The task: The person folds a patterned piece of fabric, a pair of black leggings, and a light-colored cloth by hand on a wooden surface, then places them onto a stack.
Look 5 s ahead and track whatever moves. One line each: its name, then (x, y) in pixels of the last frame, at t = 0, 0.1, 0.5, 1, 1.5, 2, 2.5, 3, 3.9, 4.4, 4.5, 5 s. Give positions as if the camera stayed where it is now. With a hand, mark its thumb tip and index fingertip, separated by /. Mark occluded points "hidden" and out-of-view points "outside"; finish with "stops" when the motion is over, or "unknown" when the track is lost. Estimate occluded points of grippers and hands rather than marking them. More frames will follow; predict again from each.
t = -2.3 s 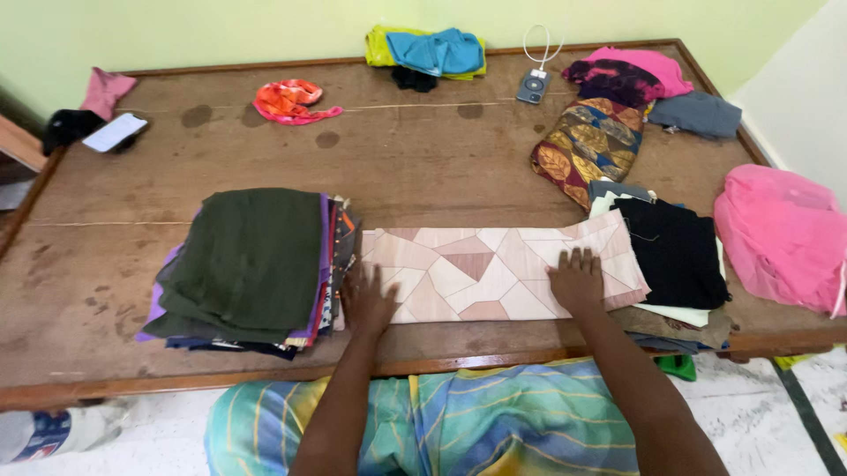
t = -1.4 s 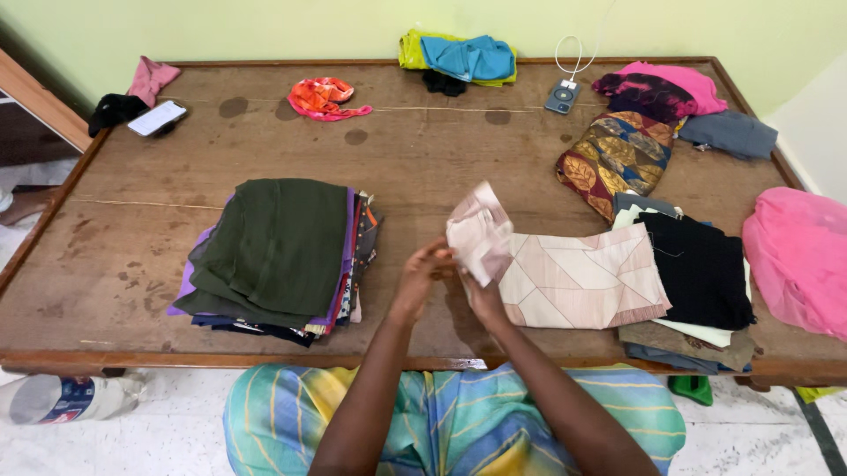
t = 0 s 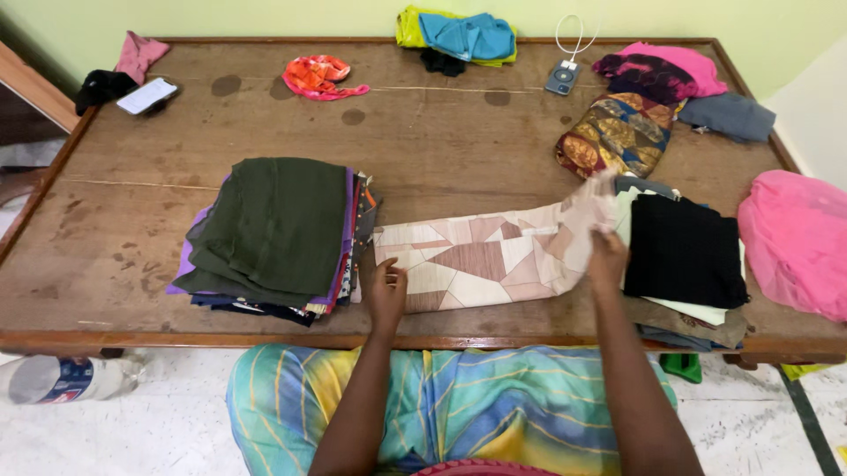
pink and cream geometric patterned fabric: (490, 260) (472, 261) (458, 258) (440, 261) (441, 261) (444, 265) (446, 267) (452, 277) (446, 272) (449, 279) (440, 273) (449, 280)
left hand: (406, 272)/(397, 262) (401, 262)/(399, 255) (418, 277)/(401, 258) (388, 289)/(384, 266) (388, 293)/(384, 271) (445, 269)/(429, 244) (443, 277)/(425, 250) (433, 289)/(413, 262) (477, 292)/(467, 264) (431, 254)/(417, 235) (489, 266)/(483, 238) (437, 261)/(416, 236)
right hand: (594, 230)/(590, 233) (540, 238)/(544, 244) (428, 322)/(424, 298) (488, 307)/(486, 268) (501, 304)/(489, 274) (450, 257)/(458, 228) (457, 248)/(484, 225) (485, 267)/(506, 247) (475, 278)/(483, 257) stops

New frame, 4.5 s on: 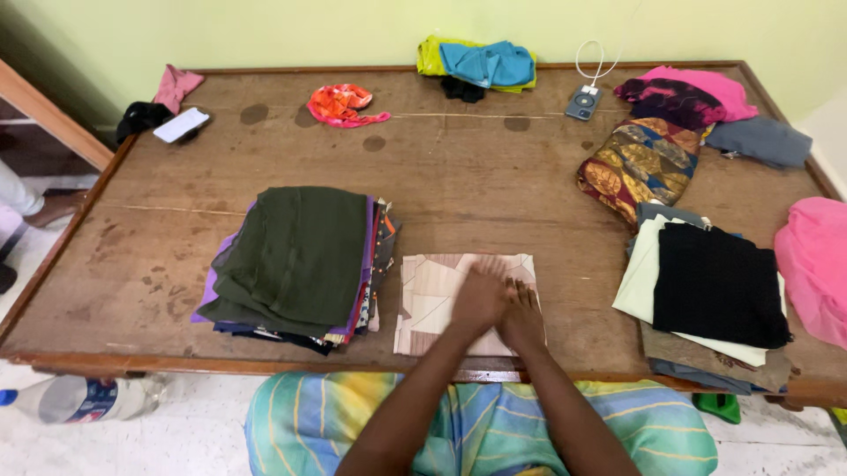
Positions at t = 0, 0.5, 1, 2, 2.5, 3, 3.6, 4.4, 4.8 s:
left hand: (510, 294)/(503, 264) (456, 286)/(436, 260) (409, 299)/(401, 284) (456, 304)/(448, 283) (456, 306)/(448, 283) (455, 305)/(447, 282) (456, 307)/(448, 284) (457, 313)/(447, 289) (445, 319)/(428, 294)
right hand: (493, 308)/(500, 284) (491, 304)/(506, 281) (502, 298)/(515, 279) (544, 252)/(578, 233) (471, 289)/(492, 263) (544, 247)/(584, 231) (499, 274)/(520, 255) (496, 313)/(513, 289) (543, 315)/(556, 302)

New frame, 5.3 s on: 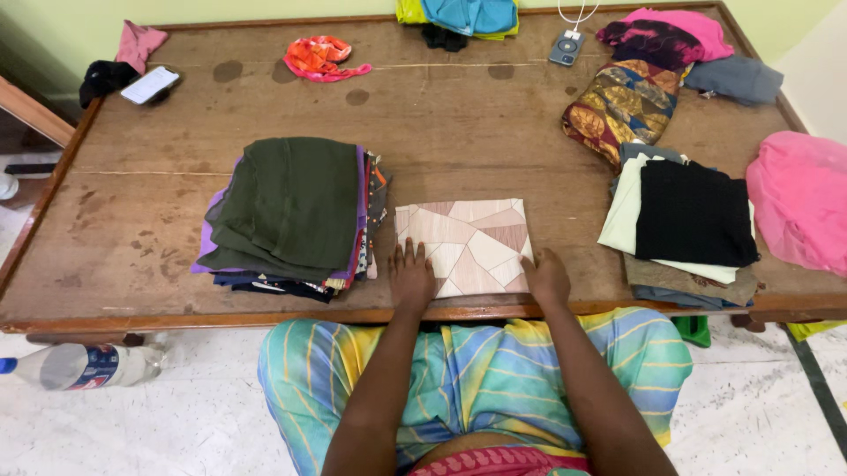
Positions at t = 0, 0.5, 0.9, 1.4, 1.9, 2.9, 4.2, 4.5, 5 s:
pink and cream geometric patterned fabric: (463, 247) (443, 249) (439, 245) (502, 215) (483, 235) stops
left hand: (429, 260)/(420, 242) (477, 256)/(460, 234) (468, 248)/(464, 237) (432, 225)/(430, 213) (447, 202)/(433, 176) (455, 240)/(436, 217) stops
right hand: (521, 258)/(537, 256) (493, 280)/(488, 259) (502, 253)/(498, 254) (601, 225)/(566, 221) (541, 194)/(554, 177) (545, 167)/(574, 139) (596, 183)/(596, 184) (675, 160)/(679, 160) unknown

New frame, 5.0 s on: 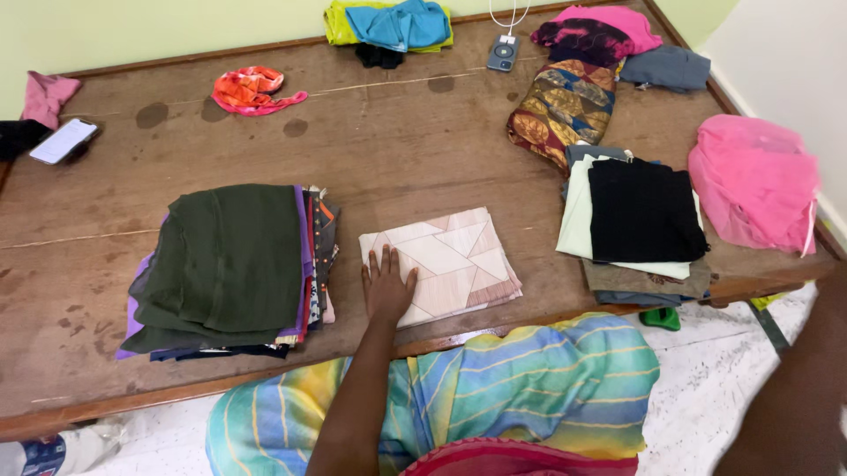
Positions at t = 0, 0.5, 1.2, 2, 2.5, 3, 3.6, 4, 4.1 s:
left hand: (415, 270)/(392, 248) (417, 269)/(393, 247) (504, 280)/(499, 260) (504, 285)/(500, 271) (503, 289)/(502, 271) (476, 288)/(475, 273) (414, 309)/(394, 279) (408, 304)/(393, 281) (407, 303)/(393, 281)

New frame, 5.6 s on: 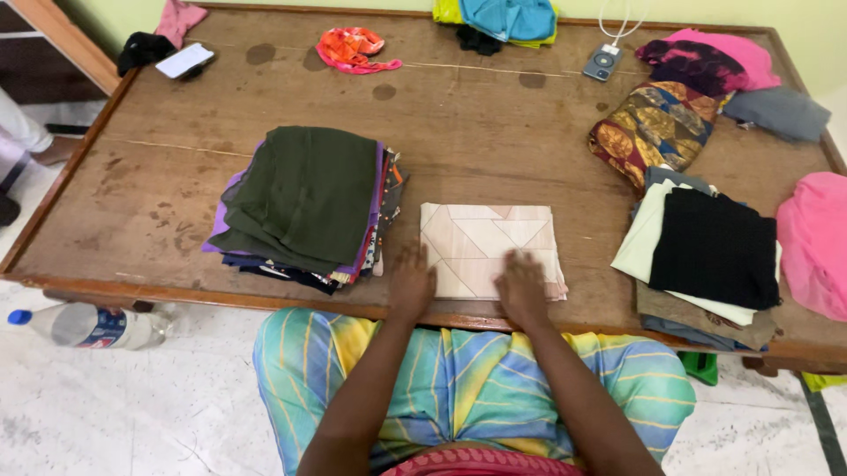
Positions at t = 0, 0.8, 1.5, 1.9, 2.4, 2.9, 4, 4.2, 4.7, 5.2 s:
pink and cream geometric patterned fabric: (490, 251) (489, 254) (493, 268) (465, 248) (315, 125) (299, 195) stops
black leggings: (715, 249) (715, 249) (715, 249) (715, 249) (715, 249) (715, 249) (715, 249) (724, 248) (631, 244) (496, 265)
left hand: (438, 272)/(423, 246) (434, 259)/(418, 245) (455, 265)/(455, 251) (447, 238)/(446, 225) (301, 162)/(290, 140) (282, 241)/(258, 231) (488, 307)/(494, 291) (488, 309)/(493, 292) (490, 309)/(493, 292) (437, 273)/(420, 251)
right hand: (494, 278)/(506, 254) (540, 261)/(563, 259) (527, 278)/(531, 263) (536, 254)/(548, 249) (443, 309)/(447, 307) (446, 305)/(449, 304) (662, 280)/(712, 252) (688, 280)/(716, 259) (645, 253)/(657, 234) (555, 236)/(581, 211)

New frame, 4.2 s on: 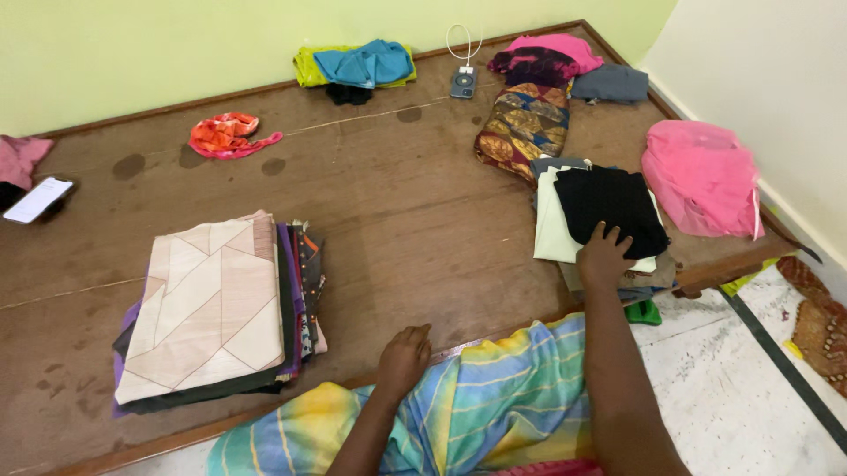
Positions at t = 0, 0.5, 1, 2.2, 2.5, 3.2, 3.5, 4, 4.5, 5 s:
black leggings: (609, 209) (529, 237) (424, 297) (424, 296) (439, 285) (471, 272) (463, 271) (460, 268) (462, 266) (455, 263)
left hand: (428, 344)/(428, 325) (429, 344)/(427, 325) (370, 327)/(347, 311) (378, 316)/(384, 311) (379, 319)/(378, 315) (372, 327)/(366, 320) (379, 325)/(368, 317) (385, 321)/(374, 303) (382, 310)/(374, 303) (371, 303)/(354, 294)
right hand: (590, 248)/(604, 222) (538, 243)/(541, 223) (463, 252)/(477, 222) (408, 313)/(406, 310) (487, 244)/(488, 239) (429, 306)/(426, 290) (406, 349)/(403, 320) (413, 313)/(413, 313) (409, 340)/(405, 322) (479, 223)/(483, 228)

